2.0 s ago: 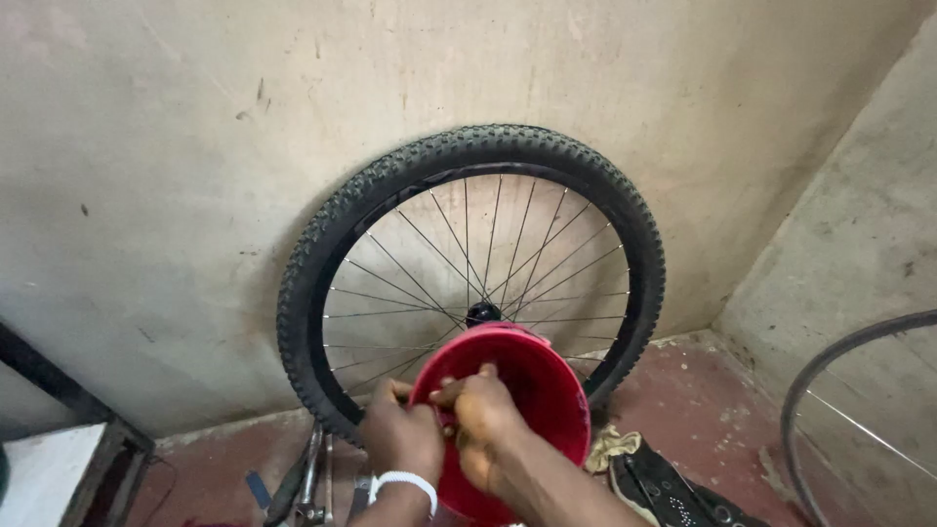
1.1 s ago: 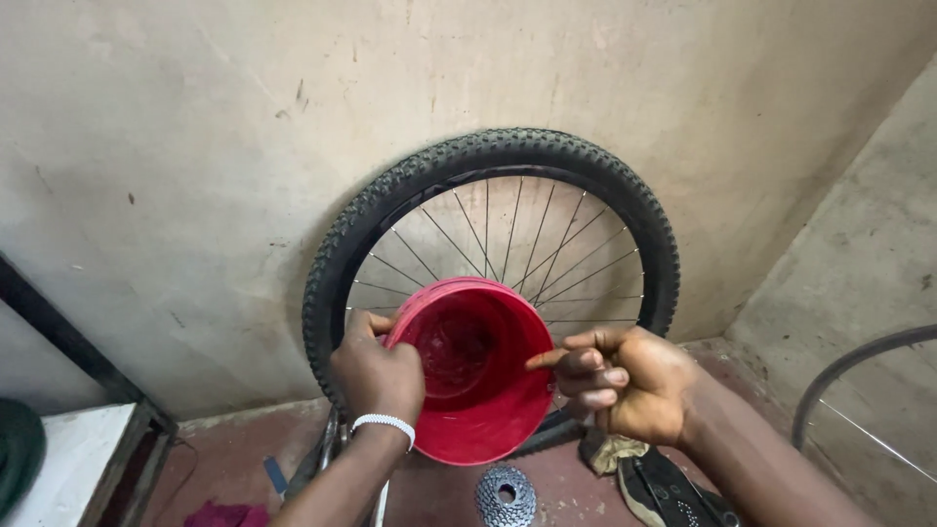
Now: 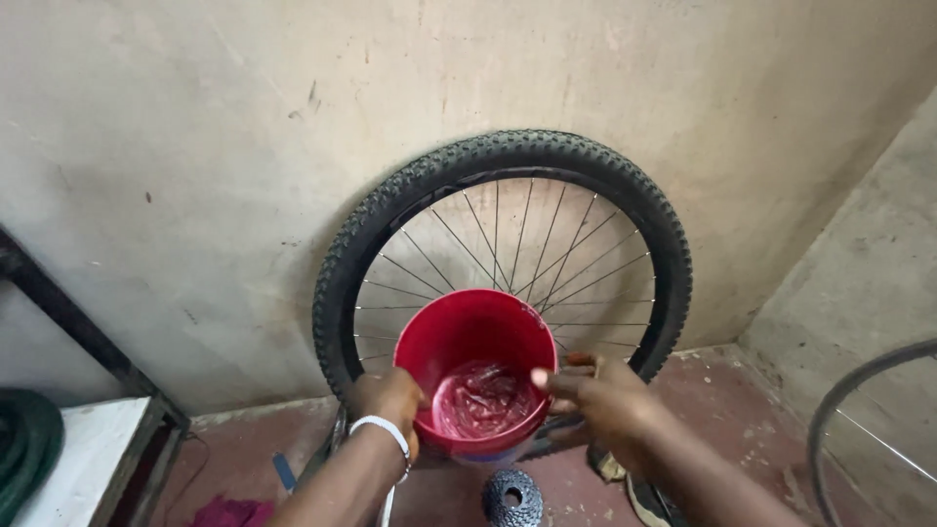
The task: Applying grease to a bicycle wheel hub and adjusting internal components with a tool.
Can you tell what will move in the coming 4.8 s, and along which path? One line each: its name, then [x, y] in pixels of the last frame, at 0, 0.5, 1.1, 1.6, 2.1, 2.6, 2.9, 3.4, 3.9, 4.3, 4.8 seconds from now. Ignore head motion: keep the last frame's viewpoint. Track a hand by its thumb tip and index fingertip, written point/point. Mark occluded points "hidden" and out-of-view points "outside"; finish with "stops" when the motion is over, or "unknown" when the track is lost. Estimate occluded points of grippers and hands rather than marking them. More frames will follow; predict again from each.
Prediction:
red grease bucket: [476, 375] [498, 440] [470, 441] [496, 445] [498, 434] [507, 418] [512, 402] [477, 398] [485, 417] [474, 414] [490, 397]
left hand: [408, 401]/[417, 384] [475, 370]/[447, 361] [453, 387]/[431, 366] [442, 392]/[463, 379] [441, 385]/[454, 364] [426, 377]/[444, 359] [428, 375]/[432, 361] [399, 359]/[409, 347] [416, 367]/[434, 357] [408, 364]/[420, 355] [413, 369]/[425, 342]
right hand: [544, 378]/[561, 366] [569, 390]/[564, 337] [500, 480]/[508, 475] [478, 525]/[459, 519] [438, 449]/[440, 442] [444, 430]/[419, 421] [458, 408]/[444, 374] [499, 383]/[476, 365] [541, 328]/[510, 340] [599, 289]/[569, 297] [514, 447]/[492, 432]

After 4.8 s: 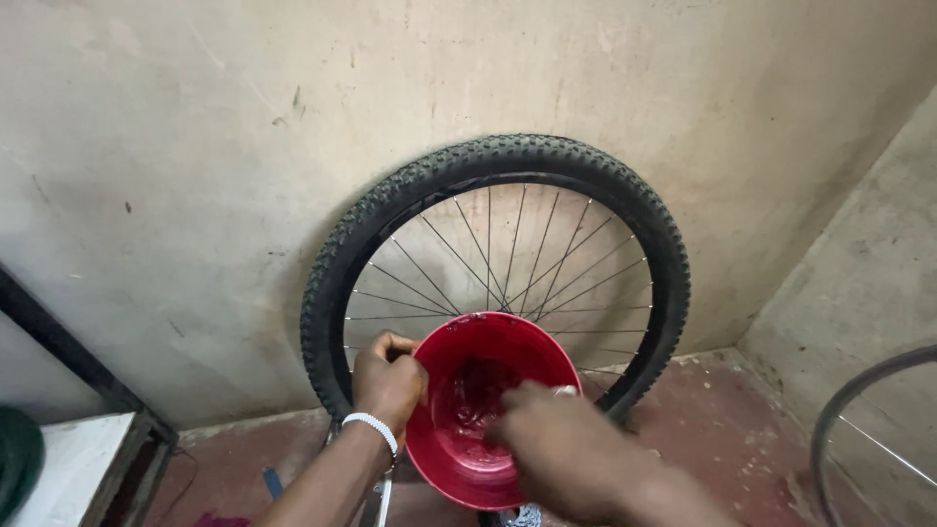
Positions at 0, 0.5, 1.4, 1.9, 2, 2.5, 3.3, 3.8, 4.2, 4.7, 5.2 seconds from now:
red grease bucket: [489, 410] [497, 424] [476, 438] [477, 443] [474, 445] [482, 435] [514, 415] [517, 440] [525, 438] [533, 434] [541, 434]
left hand: [410, 383]/[423, 354] [427, 368]/[434, 359] [421, 373]/[439, 365] [421, 376]/[435, 371] [422, 374]/[435, 370] [410, 373]/[429, 361] [435, 393]/[436, 378] [426, 401]/[441, 401] [430, 414]/[445, 410] [440, 422]/[449, 406] [459, 440]/[457, 434]
right hand: [514, 464]/[492, 448] [537, 484]/[536, 460] [515, 467]/[521, 455] outside/[458, 522] [461, 526]/[450, 519] [440, 496]/[428, 491] [453, 438]/[444, 423] [471, 431]/[442, 424] [475, 418]/[463, 409] [491, 393]/[491, 384] [506, 390]/[516, 380]

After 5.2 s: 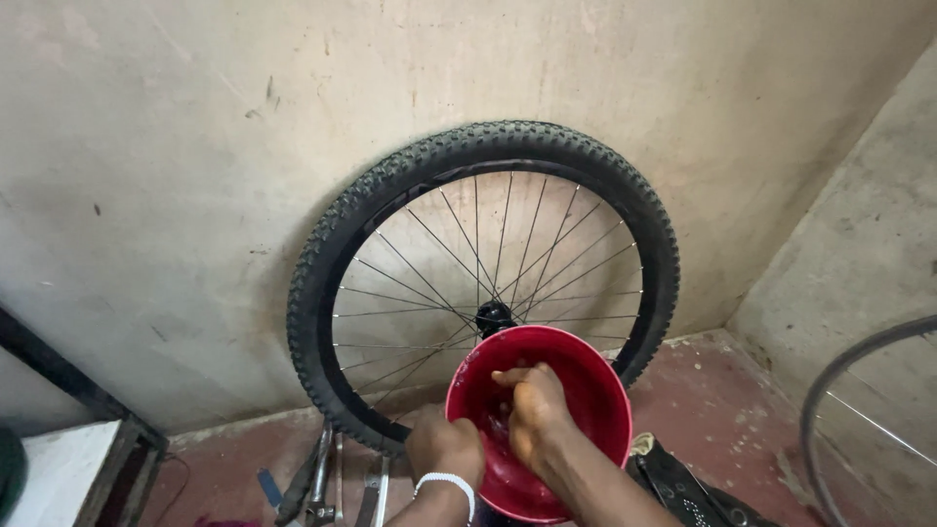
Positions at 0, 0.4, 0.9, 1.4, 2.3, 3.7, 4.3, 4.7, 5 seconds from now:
red grease bucket: [537, 423] [507, 440] [495, 431] [500, 439] [459, 450] [422, 501] [418, 497] [420, 478] [367, 434]
left hand: [455, 432]/[453, 426] [426, 430]/[432, 429] [407, 403]/[419, 399] [416, 406]/[431, 406] [392, 435]/[384, 459] [390, 490]/[367, 483] [401, 456]/[373, 443] [388, 433]/[366, 429] [339, 373]/[318, 387]
right hand: [501, 380]/[510, 369] [488, 423]/[483, 371] [542, 384]/[505, 386] [564, 356]/[529, 362] [526, 397]/[514, 405] [521, 514]/[504, 495] outside outside/[485, 522] [517, 451]/[509, 424]

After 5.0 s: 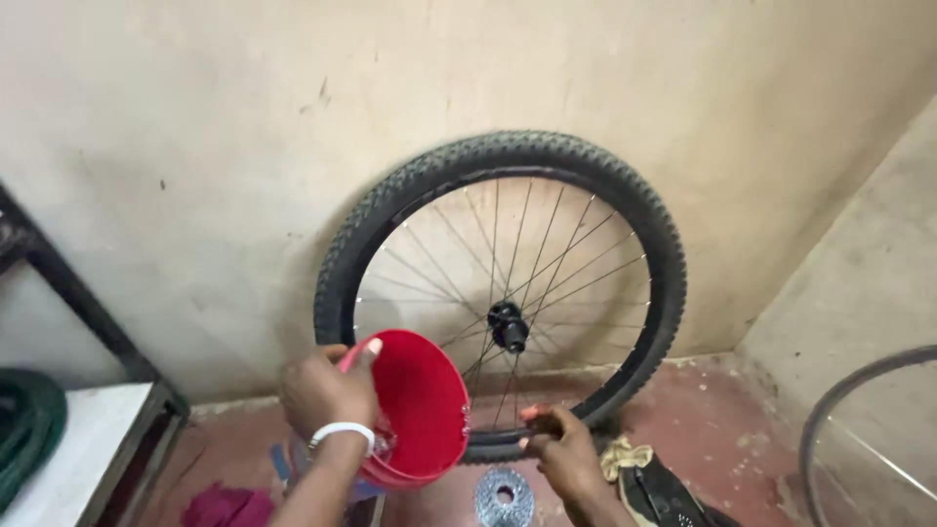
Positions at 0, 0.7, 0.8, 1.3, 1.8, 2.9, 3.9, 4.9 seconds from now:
red grease bucket: [392, 413] [402, 372] [399, 366] [394, 356] [393, 357] [407, 351] [397, 385] [434, 327]
bicycle wheel with knobby black tire: [504, 313] [504, 313] [504, 313] [504, 313] [504, 313] [504, 313] [504, 313] [527, 308]
left hand: [371, 353]/[351, 365] [385, 303]/[368, 308] [383, 301]/[366, 305] [377, 294]/[361, 299] [379, 296]/[362, 300] [365, 289]/[370, 284] [359, 328]/[368, 324] [384, 286]/[394, 256]
right hand: [531, 449]/[524, 422] [513, 377]/[524, 347] [504, 381]/[525, 349] [486, 385]/[527, 349] [547, 337]/[541, 339] [480, 426]/[450, 430] [570, 321]/[568, 296] [580, 281]/[595, 263]

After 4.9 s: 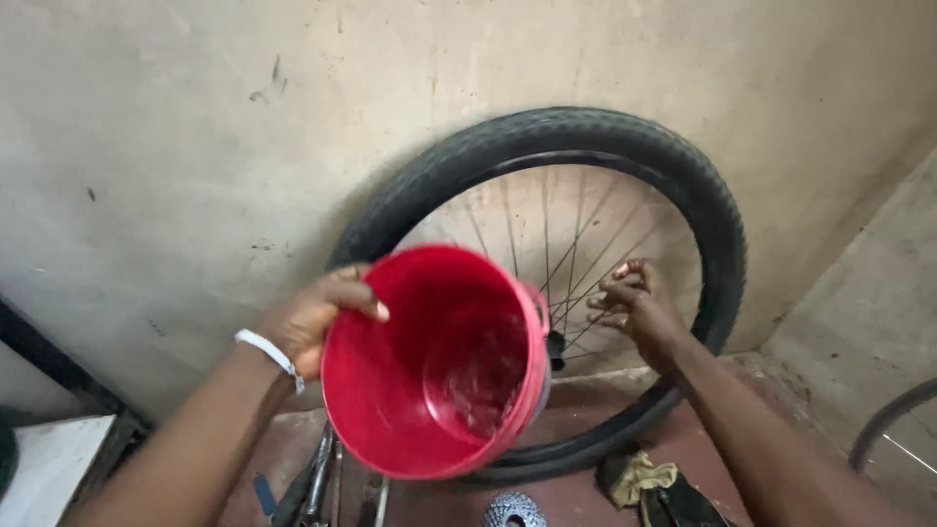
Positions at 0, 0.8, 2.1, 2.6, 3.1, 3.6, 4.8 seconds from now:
red grease bucket: [436, 362] [376, 407] [404, 423] [407, 425] [414, 408] [408, 421] [414, 412]
bicycle wheel with knobby black tire: [539, 322] [508, 325] stops
left hand: [374, 316]/[386, 277] [350, 323]/[370, 301] [370, 351]/[382, 339] [372, 352]/[379, 340] [364, 339]/[373, 331] [379, 331]/[379, 336] [375, 336]/[383, 339]
right hand: [603, 295]/[618, 272] [595, 373]/[608, 362] [522, 431]/[539, 365] [497, 424]/[529, 364] [527, 375]/[531, 375] [501, 362]/[495, 353] [530, 483]/[509, 462]

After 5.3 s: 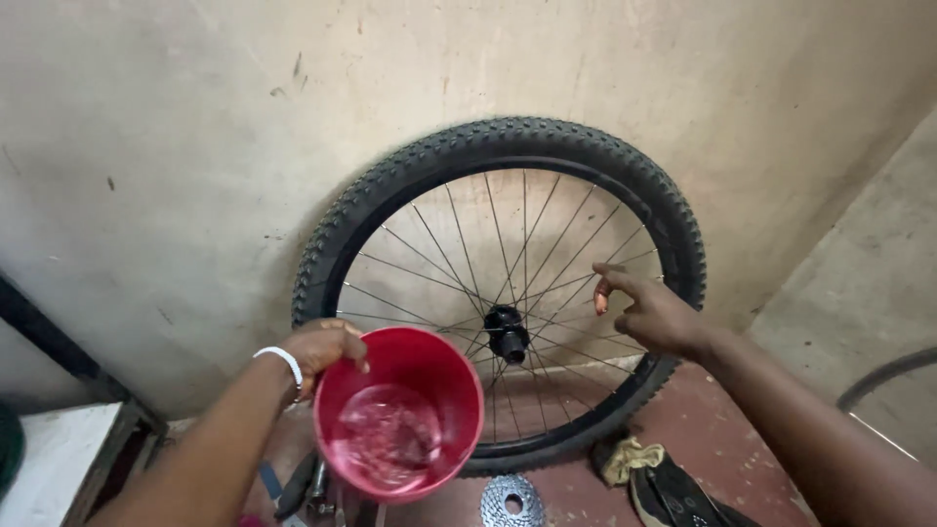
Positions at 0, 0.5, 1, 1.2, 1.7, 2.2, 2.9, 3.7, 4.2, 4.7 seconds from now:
red grease bucket: [398, 413] [405, 364] [440, 311] [408, 368] [410, 369] [416, 370] [415, 377] [425, 387] [425, 380] [434, 415]
left hand: [364, 370]/[369, 345] [352, 331]/[361, 294] [383, 266]/[399, 229] [378, 293]/[405, 270] [378, 301]/[401, 280] [384, 304]/[403, 283] [387, 310]/[406, 293] [409, 311]/[418, 290] [401, 323]/[410, 295] [401, 370]/[409, 338]
right hand: [620, 327]/[599, 303] [605, 326]/[597, 304] [573, 399]/[556, 367] [561, 412]/[551, 364] [562, 410]/[539, 350] [542, 403]/[537, 349] [539, 398]/[540, 387] [531, 472]/[518, 451] [522, 469]/[511, 446] [525, 468]/[521, 424]

